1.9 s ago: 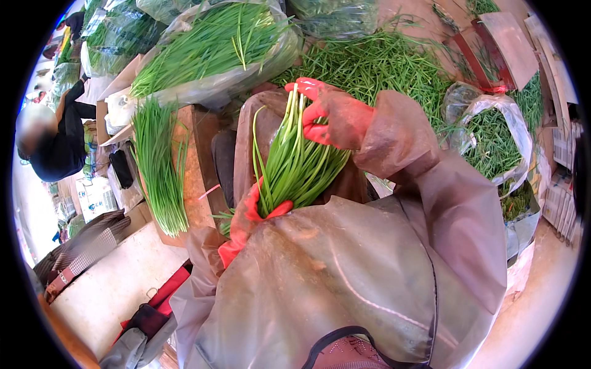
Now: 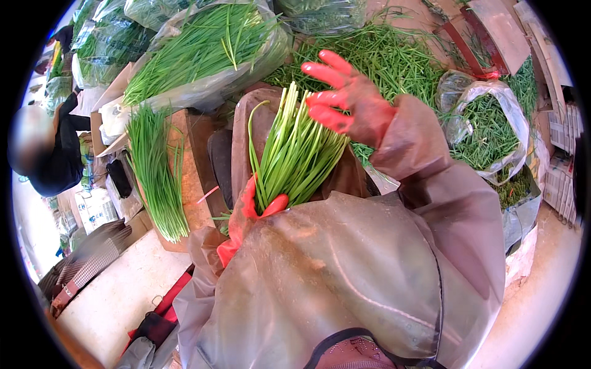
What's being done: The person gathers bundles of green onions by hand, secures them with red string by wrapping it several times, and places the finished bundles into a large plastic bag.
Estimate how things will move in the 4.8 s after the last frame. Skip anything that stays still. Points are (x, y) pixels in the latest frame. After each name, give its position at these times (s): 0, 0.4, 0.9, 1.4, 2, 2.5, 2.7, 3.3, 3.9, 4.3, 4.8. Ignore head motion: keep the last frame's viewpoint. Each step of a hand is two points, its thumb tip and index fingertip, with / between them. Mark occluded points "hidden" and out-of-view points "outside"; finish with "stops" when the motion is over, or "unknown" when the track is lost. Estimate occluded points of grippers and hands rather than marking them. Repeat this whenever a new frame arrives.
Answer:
bunch of green onions: (291, 159) (293, 162) (298, 159) (293, 166) (292, 168) (299, 171) (298, 170) (289, 166) (285, 163) (277, 174) (278, 168)
left hand: (267, 188)/(274, 170) (262, 200)/(270, 160) (264, 201)/(268, 158) (275, 201)/(271, 159) (272, 199)/(273, 158) (287, 201)/(276, 158) (289, 201)/(275, 158) (270, 196)/(266, 157) (261, 192)/(254, 166) (254, 187)/(258, 163) (256, 191)/(259, 163)
right hand: (325, 107)/(314, 92) (322, 127)/(306, 104) (400, 61)/(398, 42) (309, 130)/(308, 122) (314, 133)/(317, 122) (305, 141)/(302, 132) (304, 140)/(298, 131) (338, 84)/(331, 74) (330, 118)/(328, 108) (305, 133)/(302, 135) (310, 108)/(313, 103)

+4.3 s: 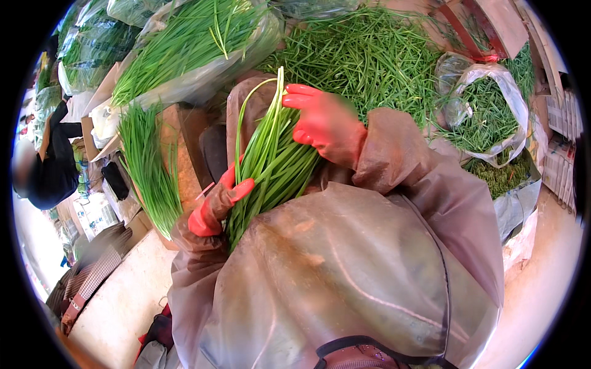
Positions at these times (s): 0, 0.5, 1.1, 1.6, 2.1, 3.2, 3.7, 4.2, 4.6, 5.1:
bunch of green onions: (275, 164) (276, 158) (273, 161) (285, 156) (277, 159) (237, 150) (277, 135) (293, 177) (273, 148) (256, 148)
left hand: (253, 180)/(255, 155) (255, 184)/(256, 155) (262, 194)/(261, 153) (275, 194)/(264, 160) (273, 197)/(267, 156) (233, 198)/(232, 162) (249, 180)/(256, 145) (168, 139)/(185, 93) (238, 187)/(261, 160) (236, 191)/(253, 162)
right hand: (302, 121)/(299, 122) (305, 94)/(307, 89) (315, 117)/(309, 116) (384, 63)/(379, 62) (287, 130)/(286, 128) (275, 93)/(270, 89) (275, 107)/(254, 118) (262, 128)/(230, 165) (347, 129)/(330, 119) (298, 129)/(296, 130)

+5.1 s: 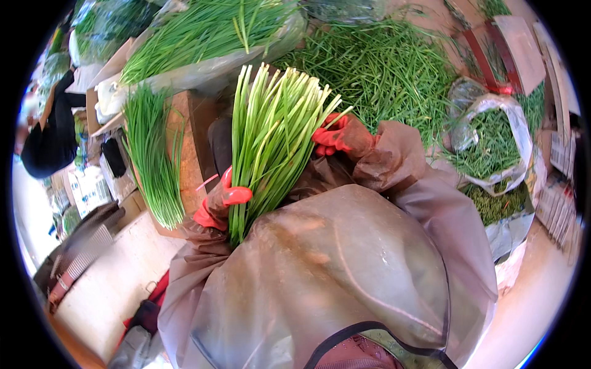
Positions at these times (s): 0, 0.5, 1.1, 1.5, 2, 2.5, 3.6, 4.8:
bunch of green onions: (270, 148) (267, 145) (276, 148) (274, 148) (272, 151) (255, 148) (275, 145) (262, 148)
left hand: (244, 189)/(263, 160) (261, 192)/(272, 153) (268, 192)/(276, 152) (270, 191)/(277, 151) (264, 192)/(274, 155) (251, 183)/(267, 156) (270, 191)/(275, 158) (258, 192)/(274, 161)
right hand: (314, 135)/(311, 135) (330, 96)/(325, 90) (407, 64)/(402, 84) (341, 108)/(332, 97) (294, 101)/(296, 101) (339, 100)/(332, 83) (377, 59)/(358, 67) (306, 112)/(310, 103)

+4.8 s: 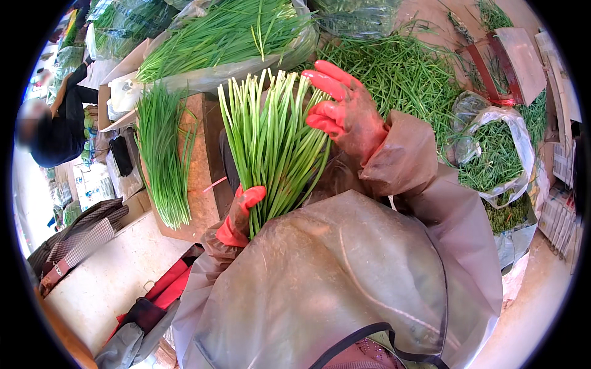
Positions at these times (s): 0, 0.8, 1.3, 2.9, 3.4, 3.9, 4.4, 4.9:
bunch of green onions: (272, 152) (273, 149) (271, 148) (279, 157) (296, 149) (291, 148) (273, 146) (261, 148)
left hand: (267, 193)/(283, 166) (266, 194)/(273, 170) (266, 191)/(272, 168) (270, 184)/(285, 161) (289, 194)/(286, 164) (282, 194)/(280, 166) (264, 188)/(269, 166) (253, 186)/(264, 165)
right hand: (316, 118)/(320, 110) (370, 65)/(368, 43) (303, 115)/(301, 110) (307, 129)/(305, 124) (362, 56)/(351, 45) (355, 56)/(342, 33) (389, 38)/(378, 29) (303, 169)/(305, 168)

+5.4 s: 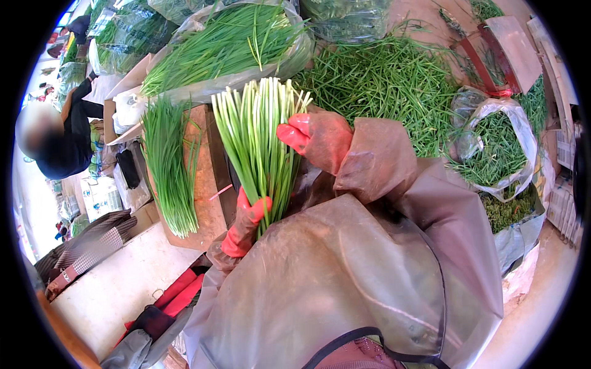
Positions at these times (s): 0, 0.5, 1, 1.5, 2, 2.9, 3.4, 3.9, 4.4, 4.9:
left hand: (271, 198)/(270, 169) (266, 205)/(273, 172) (266, 196)/(270, 168) (270, 196)/(270, 167) (266, 197)/(271, 174) (264, 200)/(270, 179) (259, 203)/(270, 184) (268, 204)/(276, 186) (261, 204)/(273, 187) (261, 200)/(269, 177)
right hand: (285, 130)/(299, 133) (406, 65)/(401, 62) (294, 144)/(275, 124) (306, 139)/(291, 123) (341, 128)/(341, 127) (294, 130)/(292, 110) (293, 126)/(289, 118) (356, 49)/(347, 20) (288, 127)/(278, 106) (281, 128)/(290, 122)

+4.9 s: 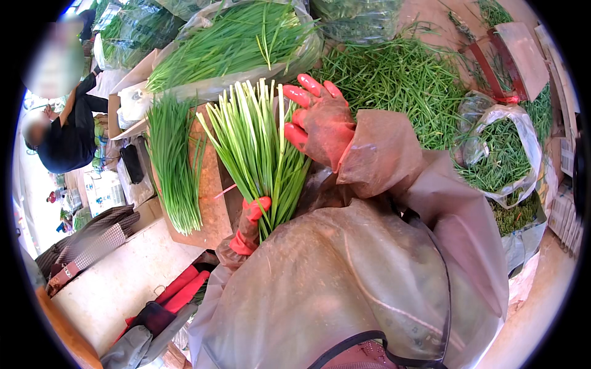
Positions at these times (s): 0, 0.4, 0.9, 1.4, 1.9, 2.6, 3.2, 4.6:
bunch of green onions: (264, 159) (271, 154) (283, 147) (298, 154) (289, 155) (212, 49) outside (283, 0)
left hand: (267, 200)/(276, 177) (271, 202)/(276, 180) (288, 195)/(280, 150) (311, 168)/(307, 131) (298, 169)/(282, 125) (197, 209)/(181, 198) (248, 156)/(243, 137) (221, 208)/(216, 198)
right hand: (291, 128)/(299, 122) (386, 29)/(390, 9) (318, 124)/(298, 90) (311, 108)/(273, 67) (241, 113)/(228, 71) unknown

